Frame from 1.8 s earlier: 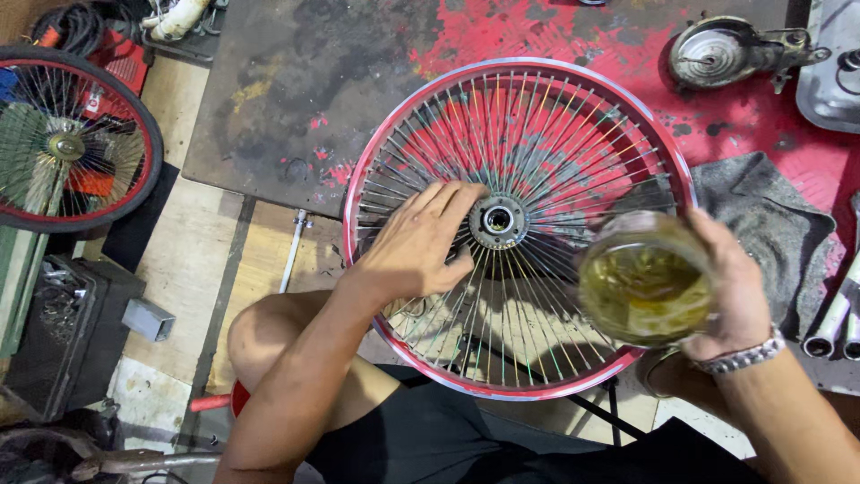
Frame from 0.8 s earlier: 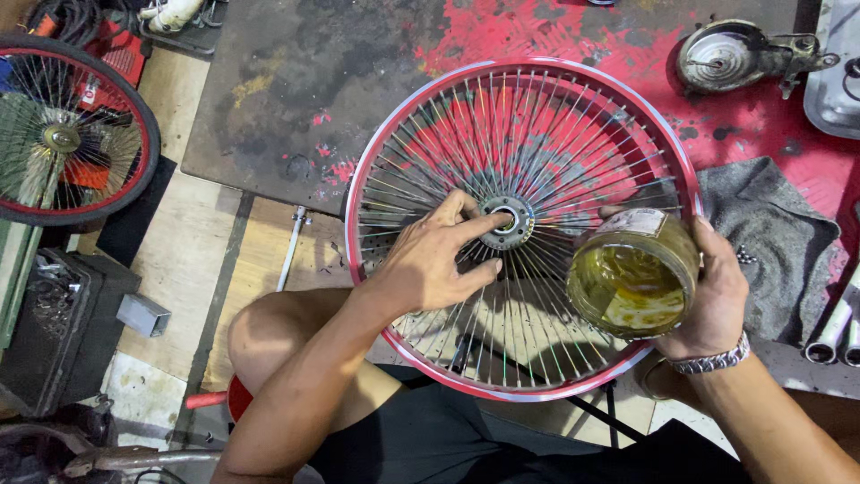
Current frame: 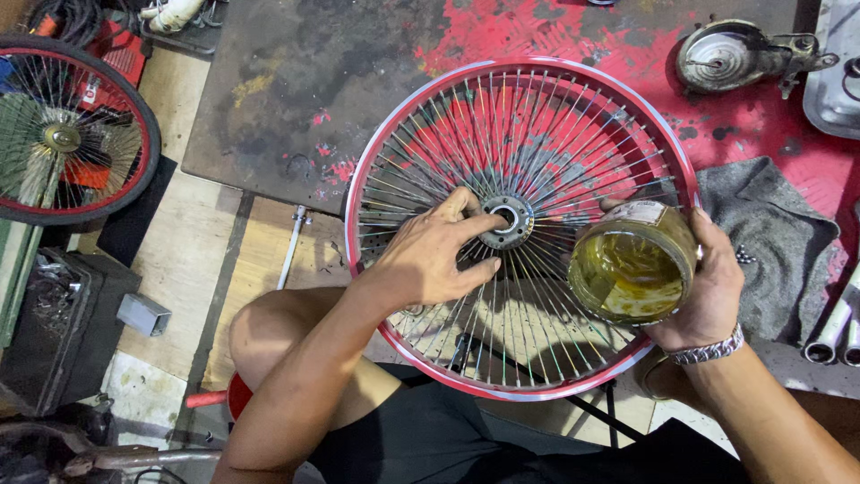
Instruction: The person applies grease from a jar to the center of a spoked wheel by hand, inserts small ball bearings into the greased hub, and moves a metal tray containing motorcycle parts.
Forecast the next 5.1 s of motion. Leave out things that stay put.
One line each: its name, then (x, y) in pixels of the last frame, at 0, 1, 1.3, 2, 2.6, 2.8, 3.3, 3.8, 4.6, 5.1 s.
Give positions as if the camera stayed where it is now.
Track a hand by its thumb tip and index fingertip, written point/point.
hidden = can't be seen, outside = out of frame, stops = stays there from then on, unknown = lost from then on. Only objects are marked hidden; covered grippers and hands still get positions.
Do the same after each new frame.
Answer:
open jar of yellow grease: (633, 263) (632, 264) (632, 263) (631, 254) (633, 245) (616, 245) (600, 247) (619, 239) (639, 256) (642, 254)
left hand: (494, 269)/(503, 223) (489, 262)/(494, 221) (485, 266)/(497, 219) (482, 255)/(492, 221) (510, 267)/(525, 222) (537, 286)/(586, 227) (526, 287)/(564, 233) (519, 302)/(572, 241) (465, 245)/(488, 207) (469, 253)/(497, 219)
right hand: (699, 212)/(617, 208) (702, 212)/(637, 207) (702, 211)/(645, 210) (702, 203)/(627, 196) (704, 197)/(649, 193) (688, 196)/(639, 196) (670, 221)/(631, 203) (707, 203)/(655, 192) (716, 204)/(648, 199) (724, 202)/(653, 198)

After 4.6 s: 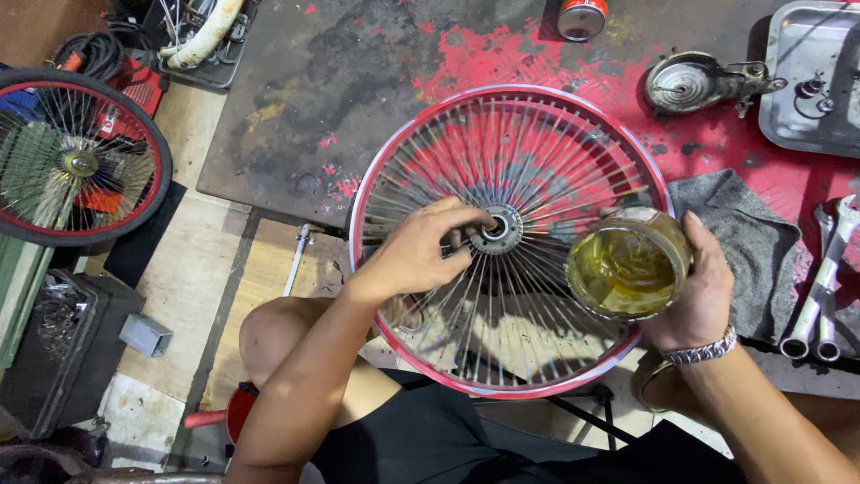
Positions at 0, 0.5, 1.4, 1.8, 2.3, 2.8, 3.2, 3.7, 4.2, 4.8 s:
open jar of yellow grease: (628, 263) (630, 261) (631, 258) (631, 259) (628, 276) (626, 282) (626, 260) (607, 261) (583, 257) (576, 260)
left hand: (466, 254)/(487, 219) (470, 262)/(495, 230) (479, 256)/(493, 226) (482, 262)/(494, 242) (461, 256)/(477, 188) (456, 240)/(465, 186) (459, 237)/(469, 194) (531, 291)/(542, 251) (551, 283)/(562, 251) (548, 271)/(555, 260)
right hand: (695, 214)/(634, 211) (702, 211)/(638, 210) (700, 211)/(629, 209) (700, 209)/(629, 207) (681, 221)/(622, 226) (672, 224)/(617, 228) (682, 212)/(623, 210) (676, 216)/(623, 213) (647, 230)/(603, 208) (638, 245)/(601, 207)

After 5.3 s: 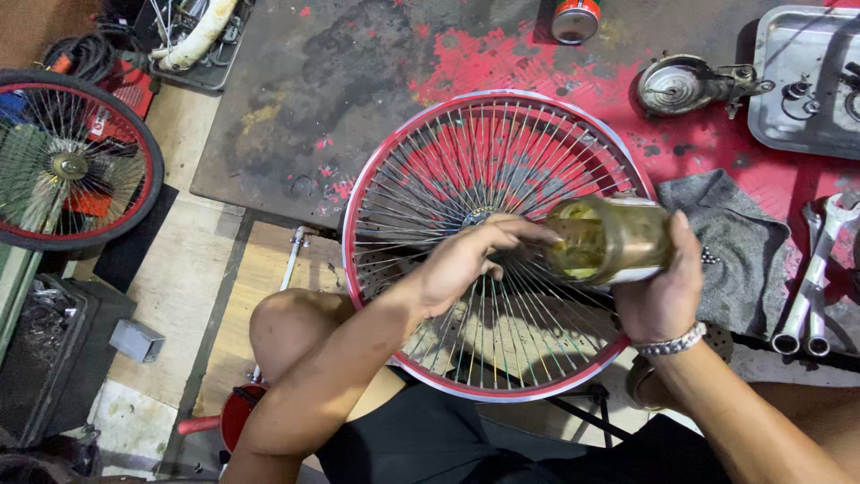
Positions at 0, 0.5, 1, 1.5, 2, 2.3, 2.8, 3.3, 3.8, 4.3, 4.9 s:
open jar of yellow grease: (609, 241) (614, 243) (611, 245) (610, 245) (608, 246) (608, 245) (608, 246) (602, 249) (595, 252) (608, 248) (595, 254)
left hand: (502, 243)/(543, 244) (457, 244)/(478, 227) (469, 252)/(486, 232) (476, 251)/(486, 242) (478, 258)/(490, 236) (469, 245)/(484, 224) (479, 252)/(495, 233) (502, 275)/(529, 244) (500, 279)/(543, 232) (508, 294)/(542, 267) (519, 288)/(562, 231)
right hand: (683, 214)/(634, 204) (685, 215)/(633, 206) (681, 215)/(628, 209) (679, 213)/(626, 207) (677, 214)/(627, 206) (677, 213)/(626, 206) (678, 212)/(623, 207) (669, 214)/(623, 209) (655, 219)/(633, 215) (677, 210)/(646, 209) (653, 214)/(607, 212)

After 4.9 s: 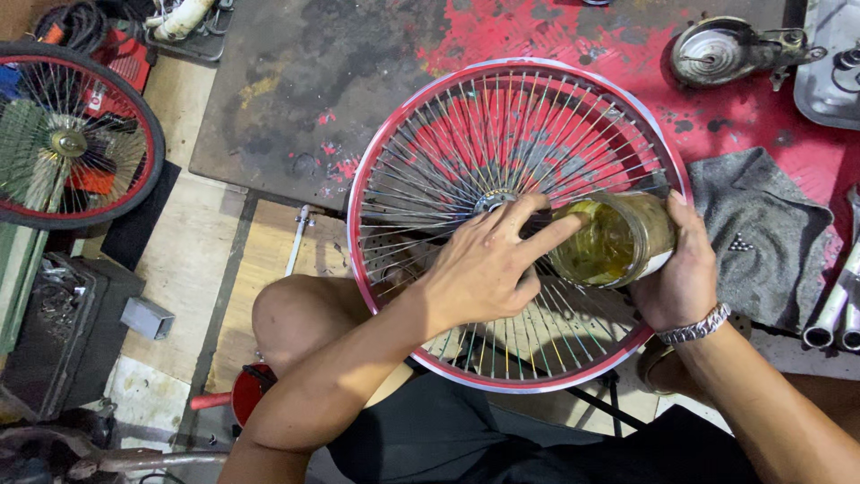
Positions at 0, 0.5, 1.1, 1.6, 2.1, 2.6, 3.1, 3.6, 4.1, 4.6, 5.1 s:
open jar of yellow grease: (611, 239) (606, 241) (609, 239) (618, 245) (598, 246) (580, 249) (581, 250) (627, 234) (634, 222) stops
left hand: (530, 275)/(579, 216) (527, 269)/(582, 214) (580, 273)/(592, 225) (599, 334)/(601, 235) (573, 309)/(590, 230) (555, 302)/(547, 245) (562, 308)/(560, 243) (511, 271)/(536, 227) (475, 246)/(491, 211) (475, 255)/(495, 217) (474, 258)/(491, 224)
right hand: (678, 197)/(626, 194) (664, 197)/(604, 207) (669, 199)/(618, 195) (681, 211)/(621, 178) (651, 203)/(594, 193) (632, 227)/(599, 191) (629, 233)/(600, 189) (691, 202)/(643, 189) (701, 192)/(636, 175) (699, 193)/(630, 175) (699, 192)/(628, 174)

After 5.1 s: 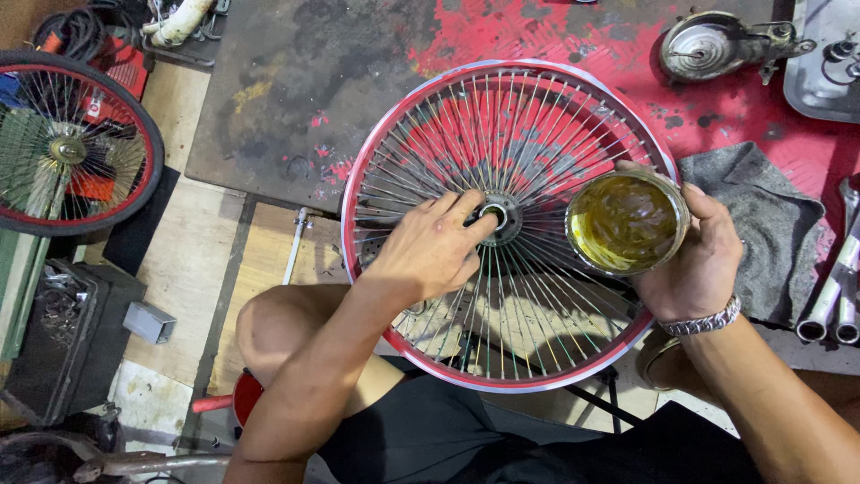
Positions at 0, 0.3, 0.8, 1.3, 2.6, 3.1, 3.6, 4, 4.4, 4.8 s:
open jar of yellow grease: (626, 221) (625, 223) (625, 224) (612, 216) (631, 203) (735, 173) (788, 127) (728, 93) (716, 111) (716, 111)
left hand: (471, 257)/(487, 223) (467, 256)/(489, 217) (476, 263)/(490, 219) (492, 266)/(537, 215) (534, 273)/(577, 209) (527, 260)/(555, 227) (812, 198)/(742, 21) (738, 136)/outside (721, 198)/(726, 159) (686, 234)/(693, 218)
right hand: (695, 188)/(624, 171) (696, 187)/(625, 173) (695, 189)/(627, 172) (682, 185)/(628, 172) (709, 172)/(668, 164) (828, 153)/(769, 116) (828, 142)/(760, 132) outside outside (751, 247)/(748, 221)

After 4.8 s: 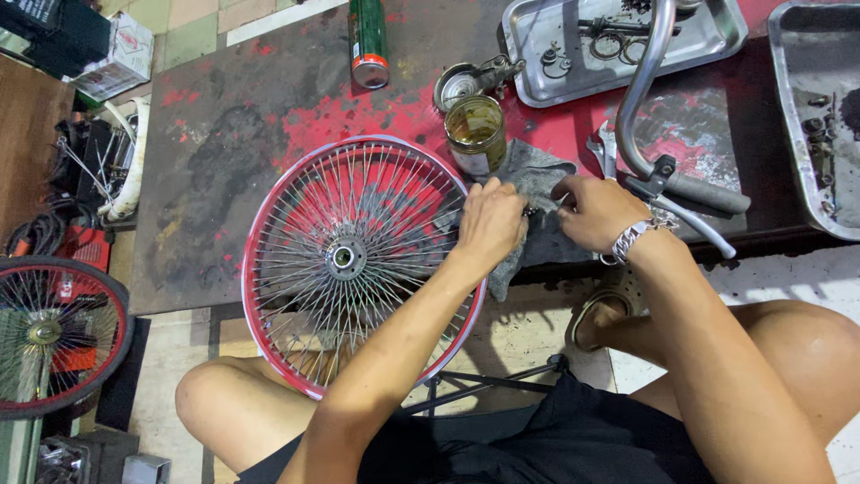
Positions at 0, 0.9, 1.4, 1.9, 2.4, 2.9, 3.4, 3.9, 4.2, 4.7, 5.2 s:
left hand: (522, 221)/(522, 208) (368, 246)/(360, 235) (342, 266)/(344, 255) (337, 266)/(344, 256) (490, 217)/(485, 203) (531, 189)/(526, 189) (402, 217)/(394, 202) (343, 270)/(338, 259) (341, 271)/(342, 262) (338, 272)/(341, 264) (378, 238)/(377, 228)
right hand: (564, 214)/(561, 195) (470, 254)/(467, 237) (443, 288)/(435, 270) (444, 287)/(438, 271) (454, 301)/(437, 273) (455, 310)/(444, 281) (451, 307)/(447, 271) (441, 274)/(442, 248) (436, 274)/(437, 247) (437, 275)/(438, 247) (450, 287)/(437, 246)

